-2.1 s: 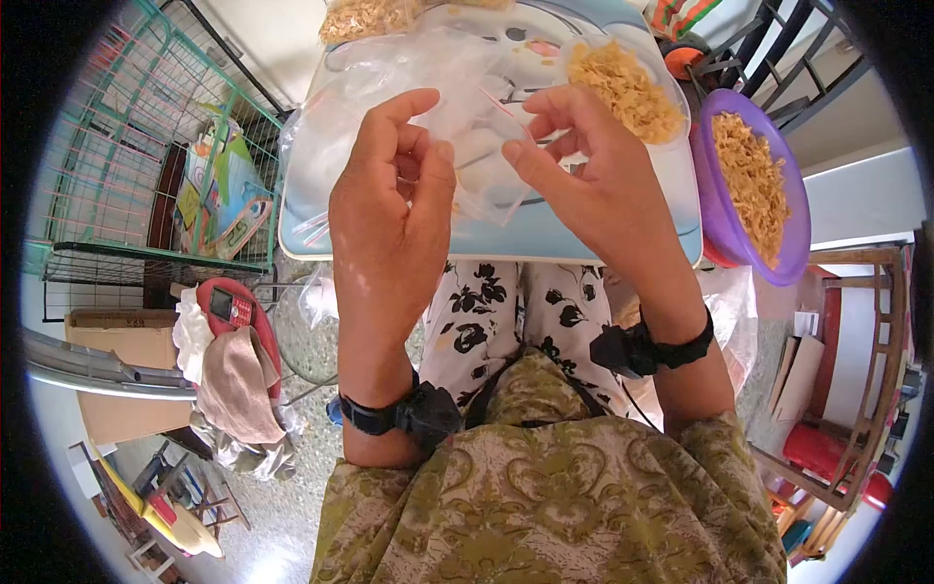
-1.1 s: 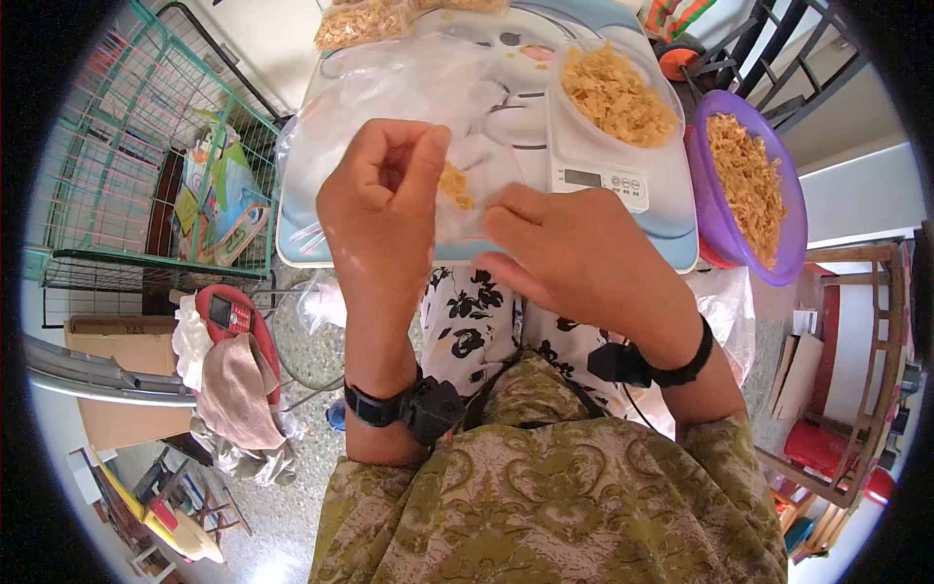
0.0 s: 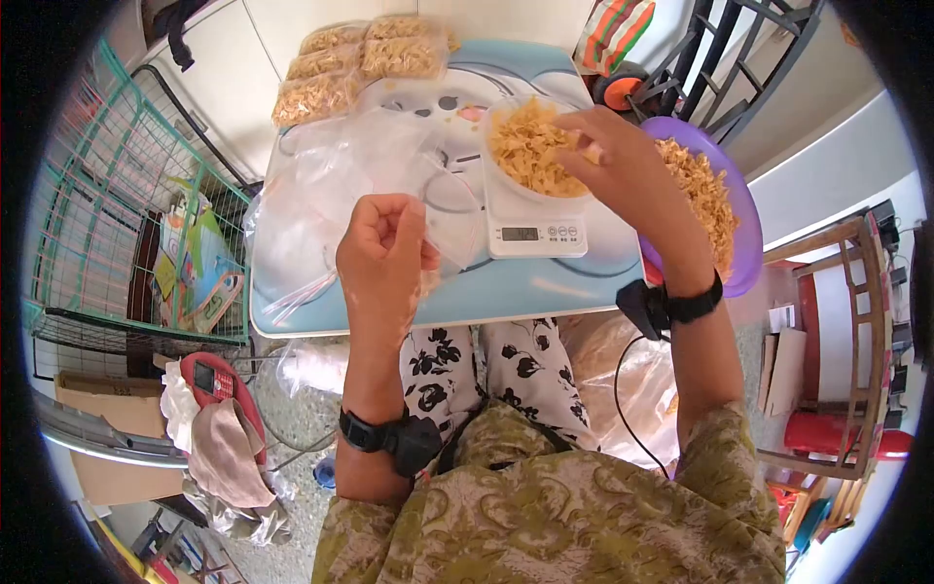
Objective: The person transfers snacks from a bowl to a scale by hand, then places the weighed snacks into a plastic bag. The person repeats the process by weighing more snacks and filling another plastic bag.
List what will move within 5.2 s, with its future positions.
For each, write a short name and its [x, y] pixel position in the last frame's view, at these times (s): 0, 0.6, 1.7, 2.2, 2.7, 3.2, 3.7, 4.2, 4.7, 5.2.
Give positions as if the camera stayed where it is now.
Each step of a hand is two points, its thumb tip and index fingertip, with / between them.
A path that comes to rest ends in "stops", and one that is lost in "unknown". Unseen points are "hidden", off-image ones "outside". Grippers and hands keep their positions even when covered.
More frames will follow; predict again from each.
small clear zip bag: [448, 234] [448, 234] [458, 236] [462, 231] [463, 233] [465, 231] [470, 231] [478, 233] [468, 257] [465, 261]
handful of yellow snack strips: hidden hidden hidden hidden hidden [577, 96] [591, 96] [568, 84] [468, 209] [469, 229]
left hand: [416, 200]/[416, 206] [418, 203]/[417, 209] [431, 205]/[432, 209] [438, 204]/[437, 209] [438, 204]/[435, 209] [441, 205]/[438, 210] [448, 205]/[445, 204] [456, 200]/[454, 207] [444, 201]/[448, 205] [446, 205]/[447, 210]
right hand: [568, 149]/[569, 123] [502, 140]/[502, 122] [576, 120]/[582, 103] [563, 167]/[540, 121] [566, 137]/[560, 119] [592, 92]/[591, 85] [609, 96]/[602, 86] [582, 90]/[583, 74] [498, 225]/[492, 206] [505, 242]/[492, 228]

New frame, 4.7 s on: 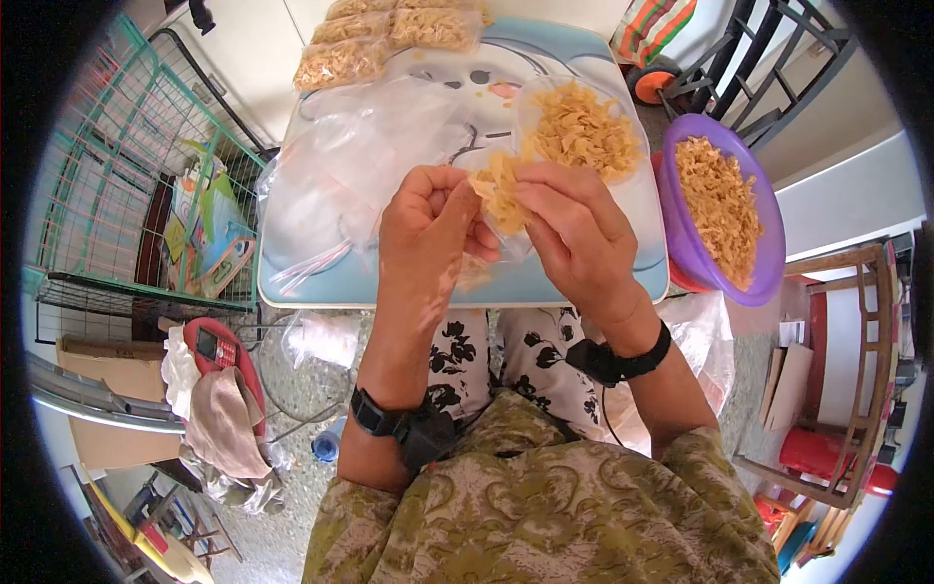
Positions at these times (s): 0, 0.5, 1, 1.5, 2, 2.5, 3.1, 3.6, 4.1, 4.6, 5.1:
small clear zip bag: [493, 238] [490, 241] [489, 253] [470, 237] [470, 225] [474, 222] stops
handful of yellow snack strips: [499, 187] [497, 208] hidden hidden hidden hidden hidden hidden hidden hidden hidden
left hand: [473, 176]/[476, 181] [474, 180]/[474, 186] [483, 189]/[483, 194] [455, 182]/[456, 187] [433, 176]/[438, 185] [439, 176]/[442, 183] [442, 178]/[447, 183] [448, 178]/[452, 183] stops
right hand: [529, 206]/[527, 186] [534, 225]/[522, 209] [510, 224]/[511, 214] [478, 259]/[485, 239] [589, 173]/[590, 158] [597, 120]/[594, 78] [590, 118]/[589, 102] [620, 117]/[623, 106] [598, 142]/[604, 93] [579, 136]/[567, 117] [611, 106]/[606, 91]

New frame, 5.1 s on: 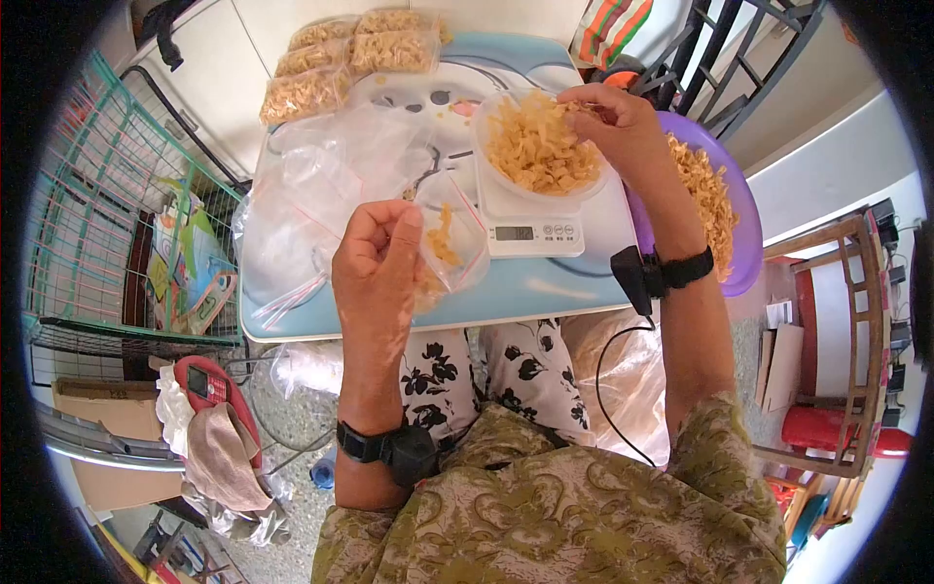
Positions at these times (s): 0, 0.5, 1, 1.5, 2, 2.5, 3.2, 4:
small clear zip bag: [445, 248] [449, 246] [455, 244] [456, 244] [456, 248] [456, 260] [442, 272] [435, 270]
handful of yellow snack strips: [556, 115] [583, 90] [592, 88] [588, 95] [516, 146] [453, 225] [446, 235] hidden
right hand: [568, 116]/[563, 101] [609, 96]/[598, 83] [618, 98]/[610, 89] [614, 105]/[608, 92] [556, 157]/[539, 131] [484, 233]/[470, 205] [454, 236]/[462, 223] [446, 301]/[428, 262]

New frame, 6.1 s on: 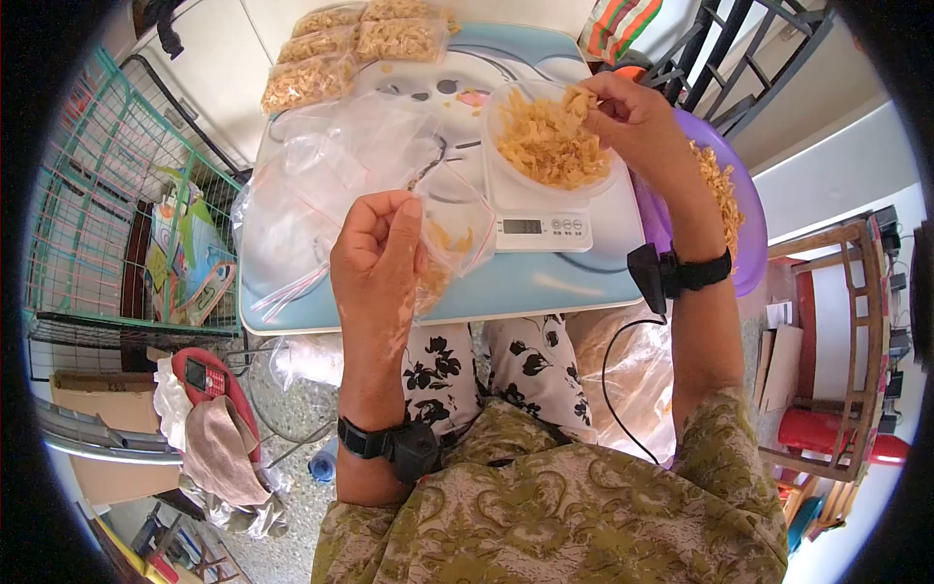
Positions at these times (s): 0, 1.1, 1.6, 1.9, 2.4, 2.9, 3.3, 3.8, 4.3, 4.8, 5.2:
small clear zip bag: [447, 241] [452, 241] [452, 243] [453, 243] [444, 260] [434, 259] [440, 265] [443, 259] [445, 232] stops
handful of yellow snack strips: [574, 108] [603, 93] [563, 124] [483, 168] [448, 213] [436, 225] hidden hidden hidden hidden hidden
left hand: [414, 197]/[417, 195] [419, 196]/[423, 196] [416, 196]/[421, 199] [414, 195]/[421, 198] [413, 201]/[420, 200] [401, 201]/[408, 205] [418, 202]/[422, 207] [427, 202]/[427, 205] [396, 188]/[402, 191] [407, 190]/[413, 192] [402, 194]/[408, 195]
right hand: [582, 116]/[582, 101] [621, 97]/[614, 86] [586, 128]/[567, 111] [500, 174]/[481, 155] [476, 212]/[455, 181] [471, 236]/[456, 210] [456, 233]/[456, 224] [450, 315]/[442, 260] [576, 169]/[578, 140] [575, 174]/[578, 130] [583, 145]/[584, 133]

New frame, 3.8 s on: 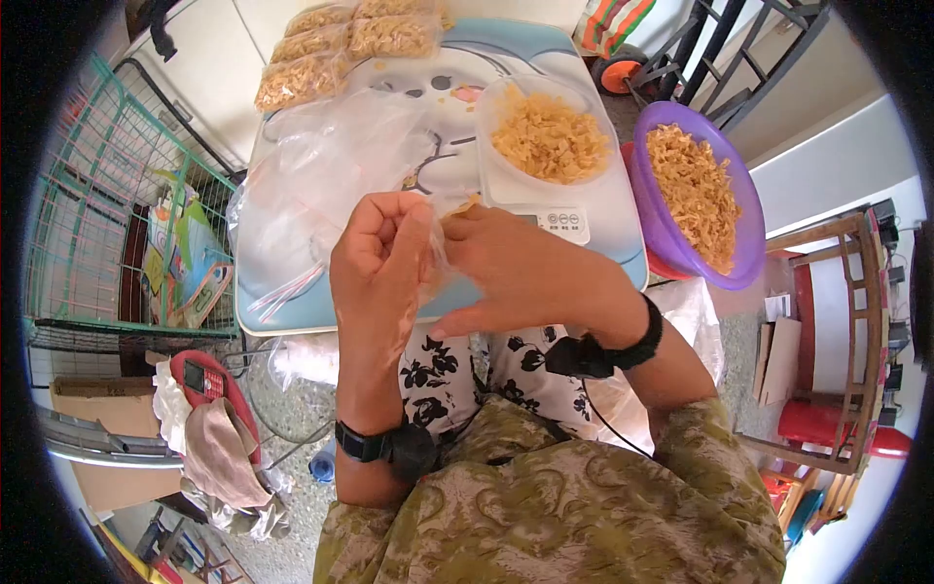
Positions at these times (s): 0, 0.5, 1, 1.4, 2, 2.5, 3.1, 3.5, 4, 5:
small clear zip bag: [439, 255] [441, 228] [446, 225] [443, 225] [445, 226] stops
left hand: [422, 199]/[423, 202] [391, 185]/[397, 188] [402, 186]/[408, 189] [397, 191]/[403, 191] [403, 191]/[407, 192] [409, 192]/[412, 192] stops
right hand: [447, 312]/[439, 256] [573, 163]/[574, 134] [571, 168]/[573, 125] [579, 140]/[580, 127] [567, 123]/[572, 109] [557, 149]/[554, 111] [575, 107]/[574, 99] [554, 130]/[564, 100] [553, 158]/[547, 116] [601, 80]/[593, 75]

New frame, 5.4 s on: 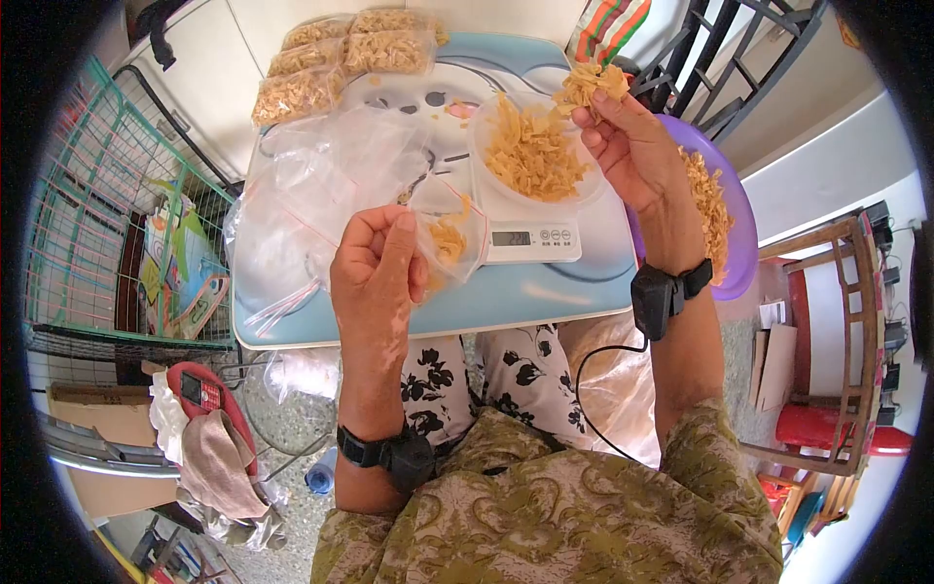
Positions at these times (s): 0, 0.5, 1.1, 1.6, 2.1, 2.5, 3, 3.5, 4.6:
small clear zip bag: [445, 242] [442, 245] [434, 255] [428, 265] [419, 267] [416, 266] [418, 266] [425, 275] [430, 255]
handful of yellow snack strips: [591, 88] [586, 87] [444, 217] [430, 234] [418, 247] [422, 243] [424, 235] hidden hidden
left hand: [408, 213]/[412, 214] [408, 212]/[414, 214] [398, 216]/[403, 218] [393, 216]/[399, 220] [387, 217]/[393, 220] [381, 216]/[386, 219] [389, 216]/[394, 218] [404, 222]/[407, 222] [405, 221]/[407, 217]
right hand: [604, 90]/[592, 82] [602, 98]/[583, 85] [454, 231]/[459, 217] [458, 239]/[463, 224] [448, 244]/[435, 227] [446, 251]/[438, 221] [441, 249]/[451, 226] [429, 251]/[436, 244] [443, 291]/[438, 264]

